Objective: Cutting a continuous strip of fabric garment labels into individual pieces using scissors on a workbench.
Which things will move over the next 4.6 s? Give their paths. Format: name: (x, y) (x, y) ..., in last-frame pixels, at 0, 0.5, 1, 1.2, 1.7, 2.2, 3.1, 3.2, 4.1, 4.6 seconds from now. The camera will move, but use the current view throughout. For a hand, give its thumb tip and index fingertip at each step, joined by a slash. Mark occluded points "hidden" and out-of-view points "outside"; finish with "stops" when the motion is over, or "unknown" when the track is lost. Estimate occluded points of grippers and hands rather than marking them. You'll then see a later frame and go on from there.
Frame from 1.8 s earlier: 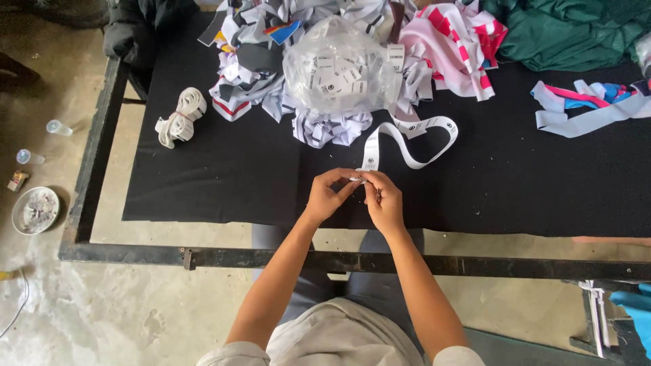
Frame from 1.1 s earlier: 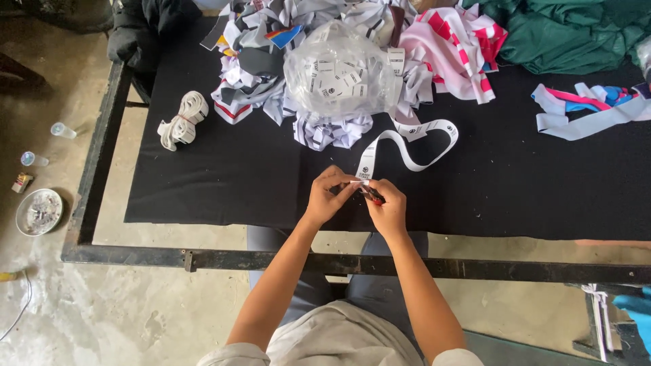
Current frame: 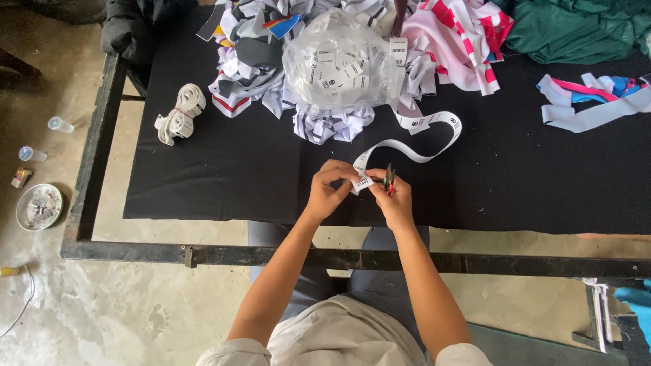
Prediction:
white printed label strip: (409, 150) (408, 151) (408, 152) (408, 151) (308, 170) (332, 166) (356, 172) (367, 167) (373, 158) (379, 154)
red and green thread snips: (390, 180) (388, 182) (391, 181) (389, 181) (372, 195) (381, 189) (393, 184) (414, 180) (410, 177) (361, 201)
left hand: (356, 179)/(361, 178) (351, 174)/(355, 178) (353, 175)/(356, 176) (350, 171)/(338, 151) (284, 151)/(287, 144) (296, 149)/(316, 140) (364, 190)/(360, 159) (358, 184)/(355, 165) (328, 161)/(322, 145) (349, 171)/(344, 154)
right hand: (371, 182)/(369, 174) (361, 183)/(366, 169) (365, 183)/(368, 174) (360, 185)/(363, 176) (364, 196)/(360, 194) (371, 194)/(367, 195) (374, 188)/(367, 166) (390, 179)/(388, 157) (397, 168)/(401, 160) (353, 197)/(358, 163)

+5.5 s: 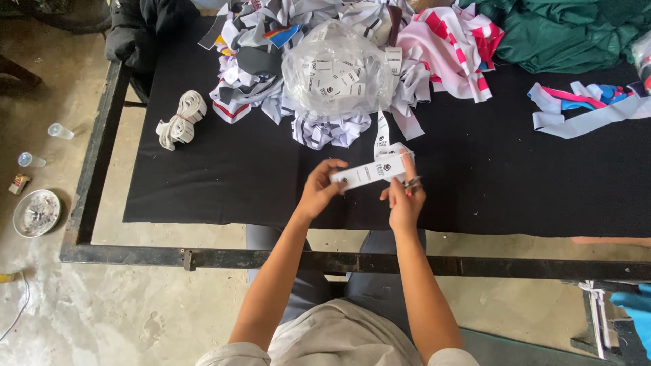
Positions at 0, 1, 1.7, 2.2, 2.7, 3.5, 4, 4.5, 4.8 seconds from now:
red and green thread snips: (411, 183) (444, 189) (442, 186) (438, 185) (431, 181) (391, 191) (377, 194) (380, 192) (383, 189)
left hand: (346, 186)/(345, 166) (336, 169)/(334, 164) (326, 166)/(325, 159) (307, 161)/(326, 163) (366, 205)/(364, 182) (356, 186)/(356, 184) (356, 186)/(356, 183) (354, 186)/(350, 159) (353, 184)/(347, 155)
right hand: (393, 180)/(406, 154) (419, 178)/(426, 158) (413, 179)/(419, 159) (410, 175)/(414, 153) (408, 174)/(402, 165) (370, 186)/(368, 179) (360, 193)/(364, 191) stops

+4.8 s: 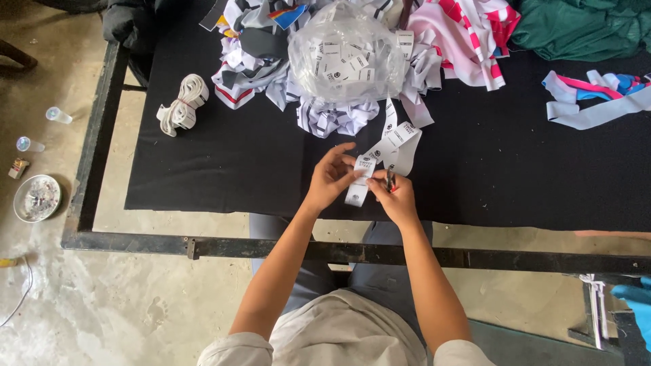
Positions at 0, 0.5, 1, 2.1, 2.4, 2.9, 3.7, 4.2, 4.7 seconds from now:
red and green thread snips: (391, 180) (389, 176) (404, 162) (394, 172) hidden hidden hidden hidden hidden
left hand: (361, 175)/(355, 144) (357, 169)/(359, 158) (353, 160)/(349, 144) (363, 176)/(362, 154) stops
right hand: (365, 182)/(368, 179) (387, 181)/(383, 166) (396, 156)/(394, 150) (376, 163)/(387, 178) stops

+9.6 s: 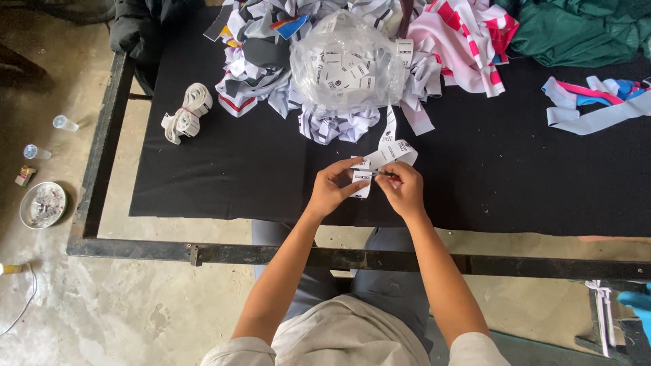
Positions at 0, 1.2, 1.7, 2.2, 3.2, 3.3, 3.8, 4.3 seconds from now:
white printed label strip: (381, 157) (377, 171) (374, 163) (374, 160) (376, 160) (380, 157) stops
red and green thread snips: (387, 175) (396, 157) (375, 60) (353, 54) (391, 164) (386, 177) (370, 191) (372, 197)
cut white label piece: hidden (374, 156) (355, 53) (346, 46) hidden hidden hidden hidden
left hand: (365, 187)/(361, 161) (363, 175)/(361, 169) (363, 177)/(363, 173) (368, 181)/(369, 179) (364, 174)/(365, 172) (358, 171)/(361, 170) (353, 171)/(352, 164) (361, 184)/(355, 155)
right hand: (374, 173)/(382, 175) (379, 151)/(381, 153) (356, 56)/(362, 69) (352, 57)/(354, 27) (371, 158)/(372, 150) (374, 170)/(373, 157) (355, 186)/(360, 163) (351, 190)/(356, 163)

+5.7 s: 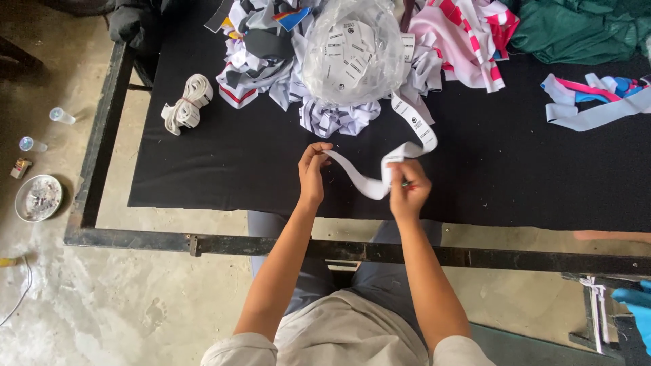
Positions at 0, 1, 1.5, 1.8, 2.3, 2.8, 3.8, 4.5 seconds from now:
white printed label strip: (389, 168) (353, 154) (374, 154) (388, 149) (390, 147) (380, 153) (405, 144) (401, 141)
red and green thread snips: (406, 183) (376, 184) (413, 175) (444, 176) (459, 182) (440, 173) (425, 181) (425, 181)
left hand: (324, 155)/(330, 147) (336, 161)/(338, 139) (358, 177)/(355, 143) (342, 163)/(334, 133) (313, 153)/(306, 129) (319, 150)/(310, 130) (359, 172)/(353, 158) (357, 172)/(352, 166)
right hand: (393, 166)/(387, 167) (363, 176)/(374, 148) (390, 164)/(395, 143) (435, 158)/(439, 140) (457, 162)/(464, 148) (425, 156)/(432, 141) (402, 164)/(415, 143) (402, 165)/(411, 145)

